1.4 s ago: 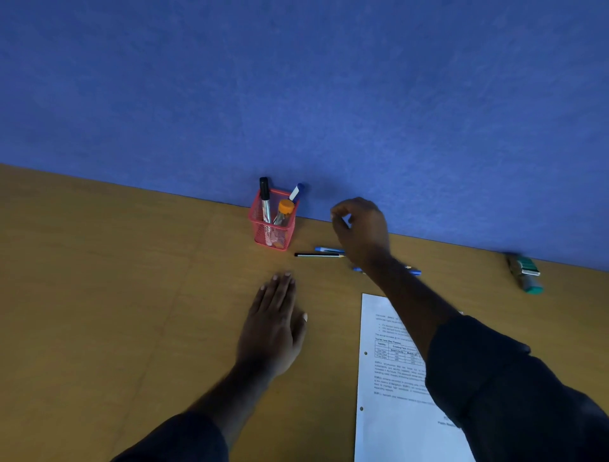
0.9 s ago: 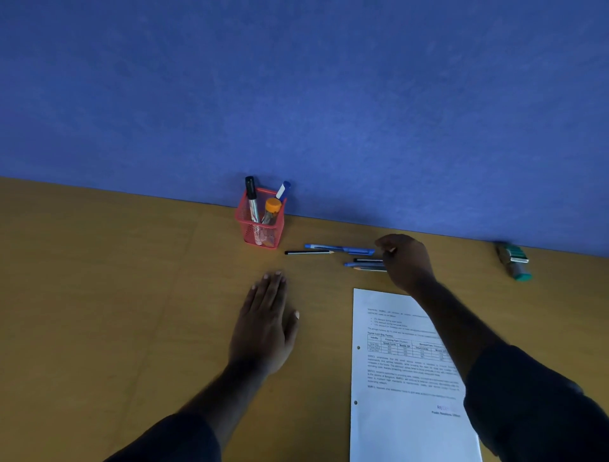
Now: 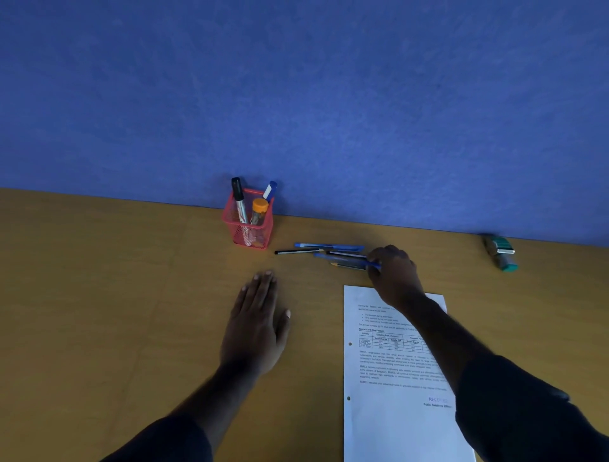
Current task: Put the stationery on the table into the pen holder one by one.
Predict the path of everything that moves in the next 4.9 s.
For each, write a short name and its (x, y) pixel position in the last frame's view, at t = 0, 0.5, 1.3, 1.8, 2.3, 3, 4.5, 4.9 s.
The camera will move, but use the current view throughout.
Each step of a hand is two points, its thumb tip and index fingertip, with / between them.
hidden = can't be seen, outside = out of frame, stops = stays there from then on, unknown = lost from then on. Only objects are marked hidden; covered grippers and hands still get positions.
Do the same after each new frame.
blue ballpoint pen: (348, 261) (339, 239) (327, 245) (325, 241) (320, 199) (247, 191) (257, 221) (257, 221)
blue ballpoint pen: (329, 247) (329, 247) (329, 247) (320, 246) (321, 211) (248, 199) (237, 216) (237, 216)
right hand: (371, 267)/(368, 259) (364, 249)/(359, 243) (341, 255)/(344, 249) (342, 252)/(336, 246) (337, 204)/(335, 192) (264, 193)/(253, 186) (283, 191)/(275, 187) (354, 253)/(345, 249)

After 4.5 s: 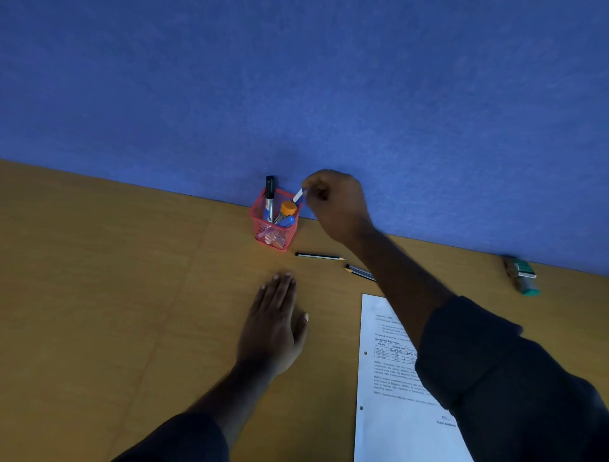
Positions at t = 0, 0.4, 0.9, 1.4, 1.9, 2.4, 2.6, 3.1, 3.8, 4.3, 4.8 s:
black striped pencil: (364, 271) (364, 271) (378, 266) (401, 259) (365, 264) (370, 248) (372, 242) hidden hidden (299, 174) (285, 188)
black striped pencil: (364, 275) (364, 275) (364, 275) (364, 275) (361, 270) (361, 255) (361, 249) hidden hidden (293, 173) (282, 193)
black striped pencil: (320, 255) (320, 255) (320, 255) (320, 255) (320, 255) (320, 255) (320, 255) (318, 251) (352, 230) (290, 167) (280, 191)
right hand: (314, 194)/(307, 189) (375, 262)/(367, 257) (378, 273)/(377, 269) (403, 254)/(391, 251) (370, 269)/(359, 266) (367, 252)/(366, 253) (360, 255)/(357, 252) (328, 235)/(340, 242) (343, 221)/(341, 228) (288, 165)/(286, 159) (283, 175)/(282, 177)

